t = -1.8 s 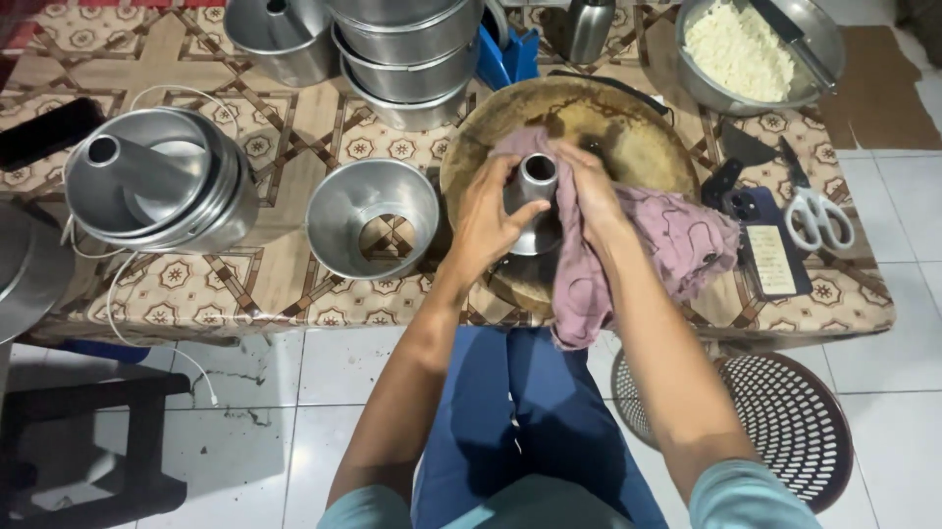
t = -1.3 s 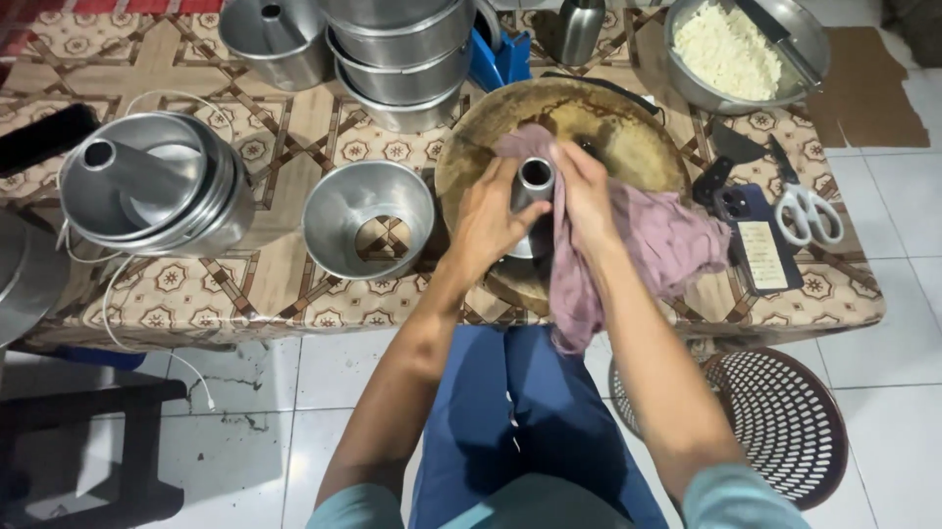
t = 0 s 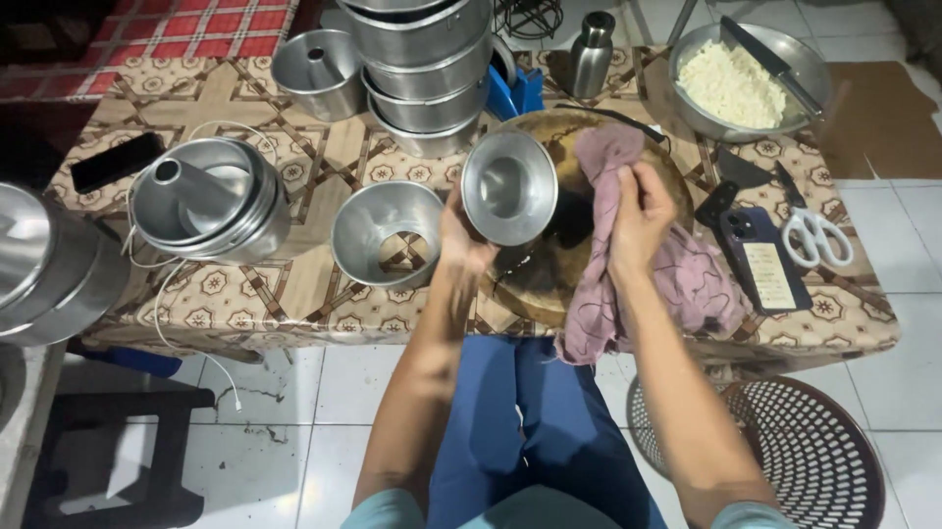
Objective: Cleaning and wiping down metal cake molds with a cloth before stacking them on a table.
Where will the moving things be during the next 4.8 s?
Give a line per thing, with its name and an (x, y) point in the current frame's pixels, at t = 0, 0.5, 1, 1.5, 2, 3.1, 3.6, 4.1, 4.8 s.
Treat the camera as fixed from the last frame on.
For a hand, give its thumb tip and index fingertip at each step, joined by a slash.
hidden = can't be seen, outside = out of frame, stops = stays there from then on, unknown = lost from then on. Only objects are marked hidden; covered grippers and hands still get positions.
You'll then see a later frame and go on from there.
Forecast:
metal cone insert of cake mold: (509, 187) (508, 209) (518, 215) (511, 219) (494, 225) (520, 240) (516, 249) (492, 271) (478, 258)
pink cloth: (640, 257) (649, 285) (646, 287) (637, 302) (632, 296) (617, 322) (559, 360) (565, 360) (536, 361)
left hand: (457, 177)/(487, 178) (477, 182)/(499, 181) (484, 207)/(502, 214) (474, 207)/(491, 216) (471, 200)/(495, 202) (505, 211)/(502, 197) (505, 211)/(499, 210) (491, 225)/(474, 224) (484, 235)/(470, 221)
right hand: (624, 171)/(623, 163) (548, 200)/(557, 191) (493, 248)/(491, 242) (496, 256)/(495, 258) (504, 229)/(501, 229) (507, 260)/(511, 245) (496, 266)/(500, 256) (476, 293)/(486, 271) (486, 281)/(484, 270)

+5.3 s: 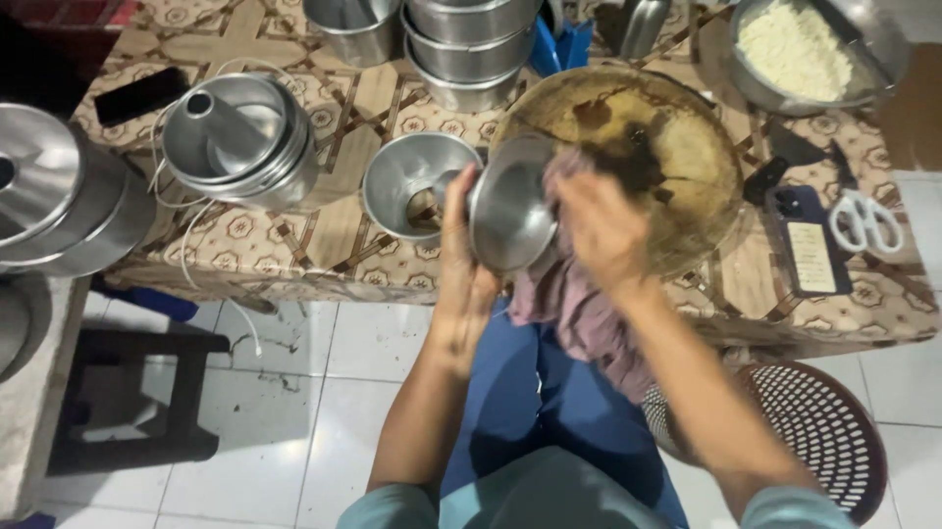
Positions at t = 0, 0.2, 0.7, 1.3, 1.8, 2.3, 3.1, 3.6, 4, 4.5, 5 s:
metal cone insert of cake mold: (509, 206) (507, 211) (521, 216) (525, 216) (533, 199) (526, 216) (590, 90) (582, 88) stops
round metal cake mold with open bottom: (415, 185) (415, 185) (415, 185) (415, 185) (415, 185) (415, 185) (415, 185) (415, 185) (435, 181) (578, 173) (592, 169)
pink cloth: (580, 301) (575, 311) (587, 309) (587, 307) (611, 321) (588, 335) (595, 309) (616, 314) (695, 222) (597, 279) (614, 256)
left hand: (467, 167)/(499, 170) (461, 172)/(493, 178) (492, 170)/(528, 174) (502, 169)/(534, 177) (489, 186)/(517, 190) (522, 187)/(517, 184) (606, 73)/(568, 46) (415, 144)/(361, 129) (383, 170)/(378, 163) (557, 149)/(542, 109) (567, 138)/(564, 104)
right hand: (565, 203)/(554, 192) (561, 222)/(552, 209) (576, 185)/(576, 174) (567, 180)/(560, 167) (522, 252)/(512, 243) (526, 238)/(527, 235) (624, 252)/(628, 205) (684, 246)/(681, 242) (849, 190)/(858, 194) (568, 151)/(580, 151) (528, 209)/(525, 190)

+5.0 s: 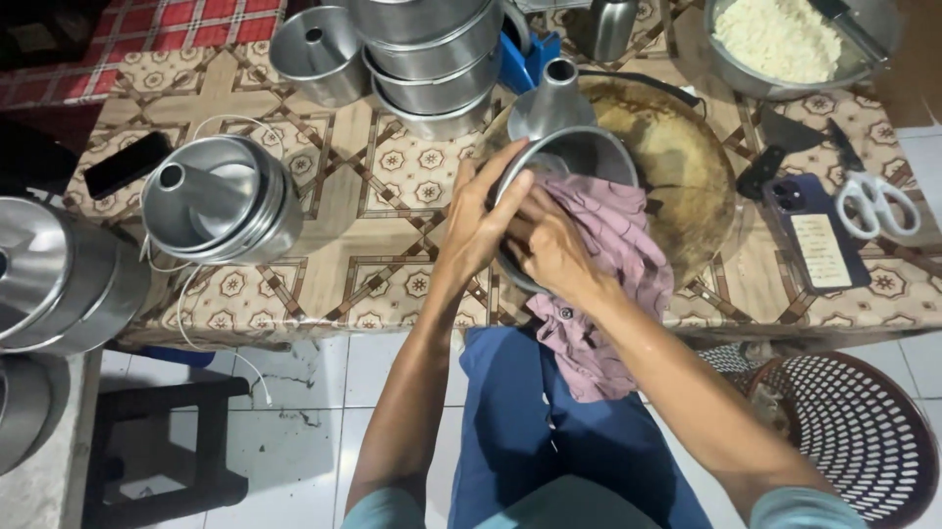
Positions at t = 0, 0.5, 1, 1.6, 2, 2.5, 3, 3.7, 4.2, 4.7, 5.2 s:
round metal cake mold with open bottom: (561, 203) (565, 203) (573, 218) (586, 222) (590, 221) (574, 219) (567, 204) (574, 202) (586, 192) (578, 198) (591, 189)
pink cloth: (603, 279) (603, 280) (599, 322) (609, 314) (606, 317) (607, 327) (610, 310) (616, 303) stops
left hand: (530, 175)/(525, 136) (537, 185)/(532, 143) (565, 203)/(552, 152) (597, 202)/(581, 147) (601, 202)/(587, 147) (592, 213)/(568, 153) (588, 189)/(545, 125) (599, 191)/(568, 142) (603, 196)/(564, 124) (578, 221)/(539, 152) (604, 223)/(547, 138)
right hand: (509, 239)/(503, 220) (506, 234)/(505, 219) (543, 228)/(546, 229) (559, 231)/(552, 216) (596, 253)/(585, 256) (614, 265)/(598, 240) (552, 236)/(550, 244) (555, 214)/(557, 198) (567, 216)/(575, 230) (553, 221)/(555, 214) (559, 237)/(559, 224)

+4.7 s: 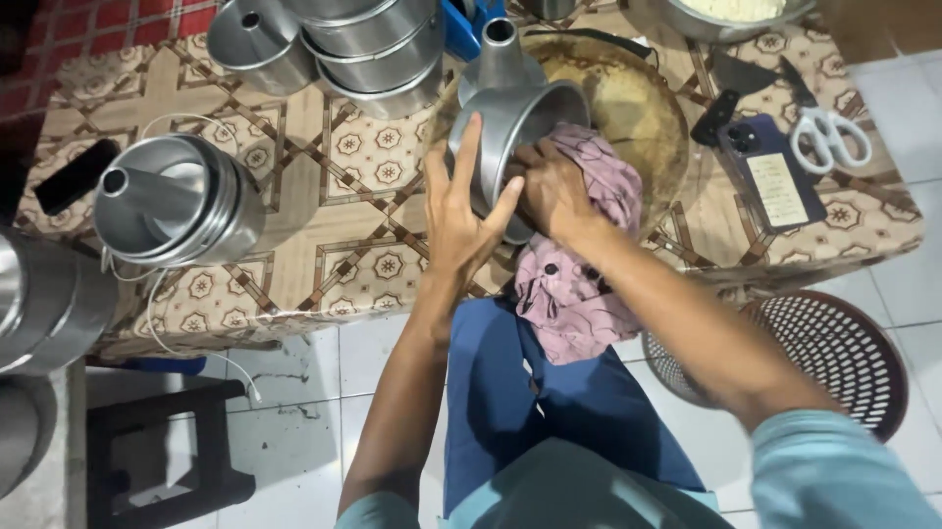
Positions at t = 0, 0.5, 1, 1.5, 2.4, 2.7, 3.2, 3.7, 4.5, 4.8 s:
round metal cake mold with open bottom: (515, 154) (527, 144) (522, 148) (522, 121) (523, 149) (526, 150) (531, 137) (538, 139) (535, 142) (513, 161)
pink cloth: (580, 257) (581, 263) (586, 255) (581, 251) (589, 256) (587, 267) (584, 265) (591, 263) (594, 256) (587, 277)
left hand: (523, 179)/(475, 112) (548, 178)/(482, 96) (544, 146)/(521, 93) (552, 163)/(498, 81) (529, 164)/(519, 94) (536, 159)/(529, 96) (550, 157)/(515, 90) (542, 154)/(539, 83) (534, 150)/(541, 87) (470, 117)/(498, 89)
right hand: (510, 186)/(512, 179) (518, 202)/(517, 189) (521, 162)/(515, 146) (523, 176)/(514, 154) (520, 165)/(530, 163) (519, 208)/(528, 192) (526, 200)/(531, 188) (543, 199)/(546, 180) (536, 203)/(533, 181) (612, 193)/(616, 178)

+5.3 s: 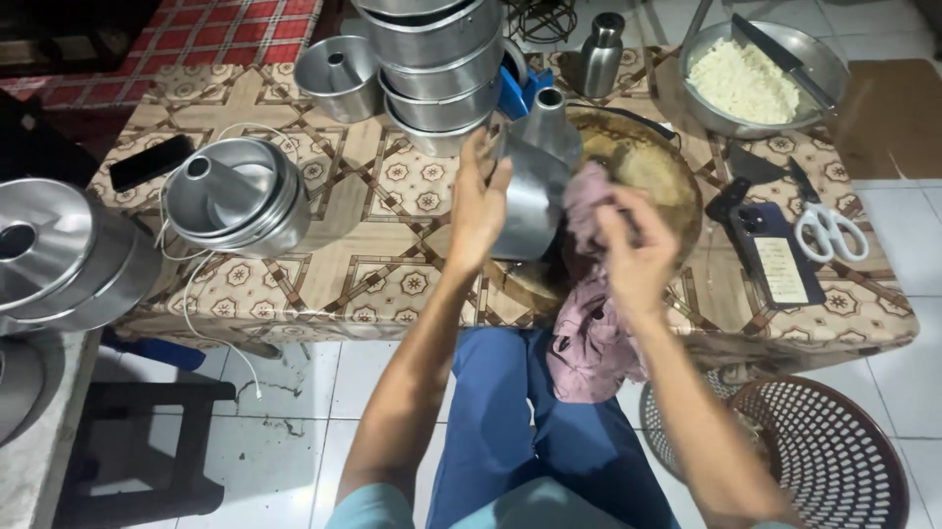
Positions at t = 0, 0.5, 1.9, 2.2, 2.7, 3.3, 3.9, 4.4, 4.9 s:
round metal cake mold with open bottom: (527, 198) (523, 204) (521, 228) (510, 215) (521, 192) (520, 231) (526, 222) (493, 213) (489, 224)
pink cloth: (592, 306) (591, 300) (590, 313) (586, 326) (603, 290) (591, 302) (599, 303) (587, 311) (577, 300)
left hand: (507, 161)/(499, 139) (483, 186)/(519, 211) (471, 227)/(494, 245) (421, 205)/(467, 200) (440, 215)/(483, 193) (470, 198)/(505, 216) (463, 200)/(493, 220) (410, 202)/(451, 212) (433, 209)/(468, 223)
right hand: (594, 208)/(605, 190) (530, 150)/(527, 148) (533, 177)/(533, 163) (574, 168)/(564, 154) (542, 259)/(523, 240) (538, 164)/(518, 154) (592, 153)/(557, 156) (570, 258)/(576, 238) (514, 201)/(507, 193)

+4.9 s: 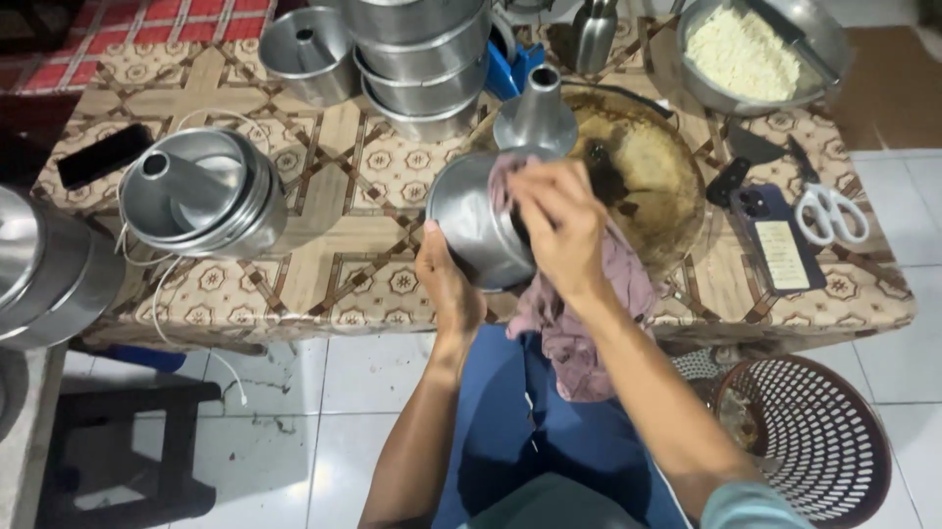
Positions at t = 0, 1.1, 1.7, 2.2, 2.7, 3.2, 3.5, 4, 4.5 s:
metal cone insert of cake mold: (537, 113) (537, 113) (537, 113) (558, 95) (532, 93) (494, 175) (463, 175) (240, 23) (291, 6)
round metal cake mold with open bottom: (486, 219) (491, 224) (494, 171) (504, 179) (504, 179) (492, 180) (463, 178) (244, 30) (292, 14)
pink cloth: (586, 301) (583, 302) (587, 297) (590, 288) (588, 295) (587, 297) (585, 294) (580, 294) (581, 277)
left hand: (423, 204)/(463, 219) (435, 218)/(473, 227) (540, 227)/(521, 224) (561, 96)/(537, 50) (528, 51)/(489, 13) (515, 202)/(483, 158) (441, 236)/(444, 229) (240, 85)/(235, 47) (296, 52)/(300, 32)
right hand: (513, 193)/(506, 184) (525, 185)/(518, 184) (630, 189)/(623, 178) (626, 188)/(619, 177) (625, 192)/(615, 183) (621, 193)/(615, 181) (620, 192)/(617, 180) (614, 191)/(608, 184) (607, 188)/(600, 184)

